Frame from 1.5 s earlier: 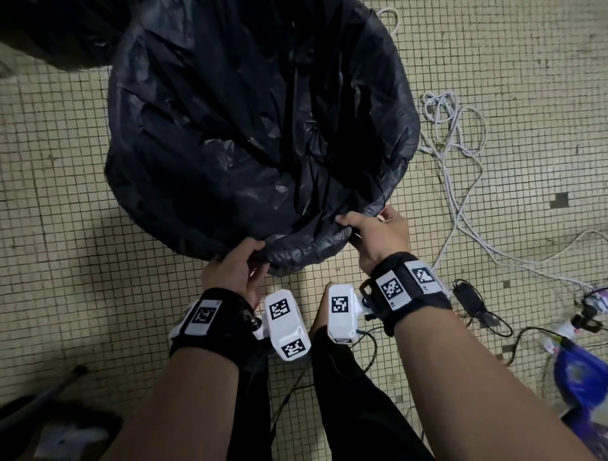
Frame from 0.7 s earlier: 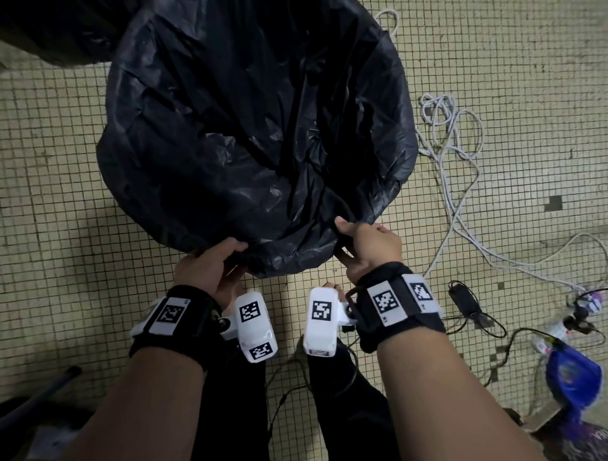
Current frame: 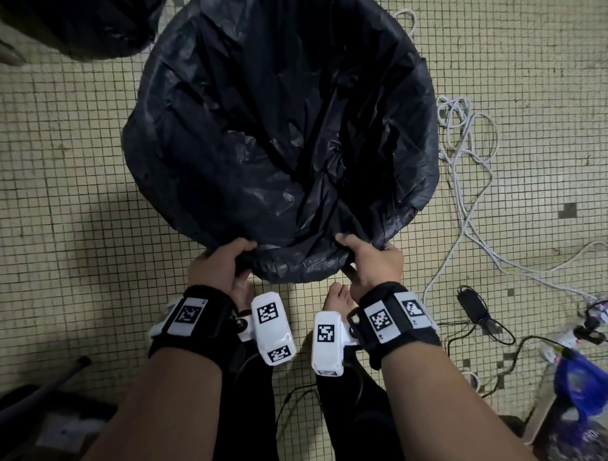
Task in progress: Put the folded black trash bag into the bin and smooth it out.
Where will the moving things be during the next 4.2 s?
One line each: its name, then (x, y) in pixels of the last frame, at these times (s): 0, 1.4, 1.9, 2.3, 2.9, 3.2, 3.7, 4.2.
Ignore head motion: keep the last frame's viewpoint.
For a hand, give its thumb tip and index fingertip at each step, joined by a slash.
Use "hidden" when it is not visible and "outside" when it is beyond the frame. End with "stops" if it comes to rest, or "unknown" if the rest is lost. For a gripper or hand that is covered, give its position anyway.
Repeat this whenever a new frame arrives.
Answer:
round bin lined with black trash bag: (283, 131) (285, 124) (287, 118) (288, 115) (286, 116) (286, 117) (279, 118) (278, 123)
left hand: (259, 247)/(251, 246) (270, 250)/(271, 247) (254, 230)/(255, 242) (241, 214)/(240, 227) (279, 231)/(288, 255) (289, 240)/(294, 251) (262, 241)/(262, 247) (257, 244)/(254, 255)
right hand: (337, 239)/(352, 234) (372, 221)/(384, 219) (344, 222)/(352, 218) (360, 216)/(366, 227) (365, 219)/(373, 219) (359, 217)/(370, 215) (362, 225)/(372, 225) (345, 232)/(354, 226)

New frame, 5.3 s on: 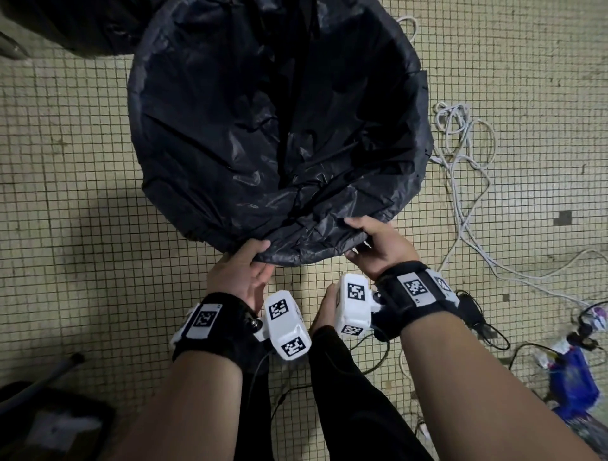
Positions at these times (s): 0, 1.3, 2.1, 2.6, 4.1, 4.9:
left hand: (272, 247)/(258, 257) (282, 254)/(274, 257) (260, 242)/(250, 245) (272, 255)/(269, 256) (286, 254)/(276, 253) (244, 244)/(237, 243)
right hand: (341, 222)/(352, 213) (359, 223)/(367, 218) (341, 221)/(353, 228) (368, 213)/(375, 220) (368, 223)/(386, 224) (330, 233)/(345, 231)

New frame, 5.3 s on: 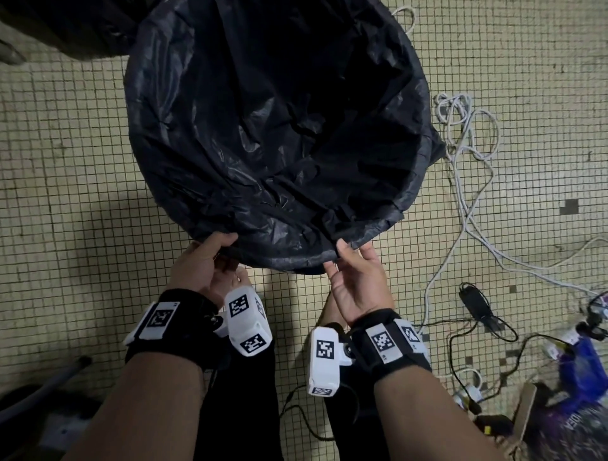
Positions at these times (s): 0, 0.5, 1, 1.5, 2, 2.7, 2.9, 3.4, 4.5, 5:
round bin lined with black trash bag: (278, 118) (278, 123) (276, 117) (275, 114) (274, 111) (274, 112) (274, 114) (268, 103) (259, 96) (268, 104)
left hand: (238, 236)/(227, 232) (249, 236)/(236, 237) (262, 245)/(254, 247) (240, 233)/(230, 230) (238, 228)/(229, 226) (238, 218)/(223, 227) (291, 243)/(287, 248) (259, 227)/(256, 230) (276, 221)/(273, 224) (224, 213)/(216, 214)
right hand: (335, 244)/(343, 227) (379, 208)/(392, 213) (371, 215)/(376, 209) (360, 212)/(358, 215) (364, 209)/(351, 211) (375, 197)/(388, 210) (392, 179)/(391, 184) (364, 200)/(355, 193) (371, 176)/(384, 166) (339, 220)/(347, 206)

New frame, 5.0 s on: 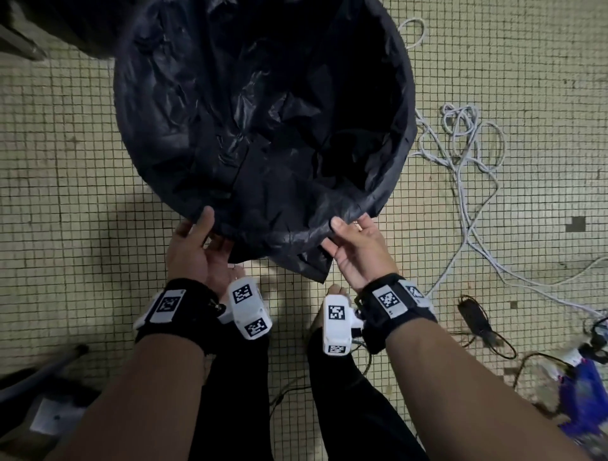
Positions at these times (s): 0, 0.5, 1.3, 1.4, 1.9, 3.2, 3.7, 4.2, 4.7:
round bin lined with black trash bag: (265, 106) (265, 110) (253, 96) (251, 95) (254, 97) (254, 120) (258, 122) (261, 138) (261, 144)
left hand: (217, 210)/(211, 211) (239, 225)/(241, 235) (221, 208)/(238, 212) (212, 203)/(230, 213) (267, 224)/(274, 232) (180, 208)/(183, 206) (168, 199)/(170, 193) (162, 198)/(166, 191) (163, 206)/(164, 197)
right hand: (329, 222)/(339, 210) (320, 225)/(332, 220) (340, 193)/(349, 189) (334, 197)/(342, 193) (324, 215)/(338, 215) (357, 202)/(379, 194) (343, 220)/(348, 212) (369, 209)/(372, 198) (383, 178)/(389, 184)

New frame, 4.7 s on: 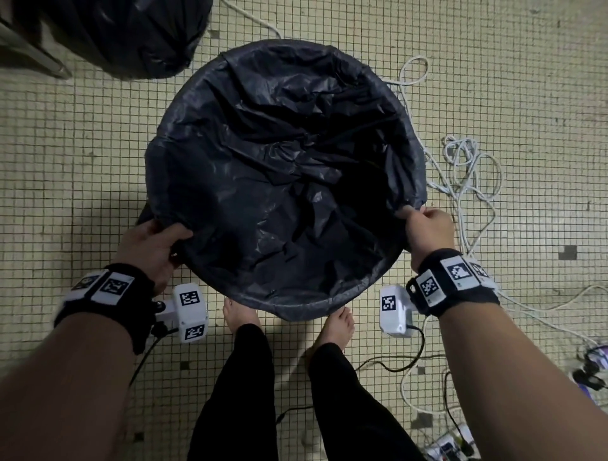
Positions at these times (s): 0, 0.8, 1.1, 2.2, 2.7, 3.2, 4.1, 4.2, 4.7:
round bin lined with black trash bag: (286, 178) (291, 220) (289, 262) hidden hidden hidden hidden hidden hidden
left hand: (191, 231)/(192, 222) (168, 260)/(164, 262) (92, 296)/(93, 305) unknown
right hand: (397, 212)/(401, 217) (419, 233)/(418, 240) (466, 257)/(472, 273) unknown

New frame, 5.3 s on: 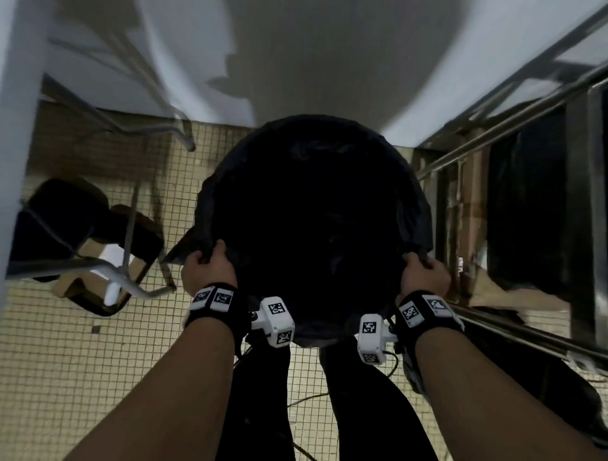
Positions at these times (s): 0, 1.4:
round bin lined with black trash bag: (313, 228) (330, 145)
left hand: (217, 238)/(206, 251) (250, 150)/(246, 165)
right hand: (406, 253)/(412, 257) (408, 170)/(412, 173)

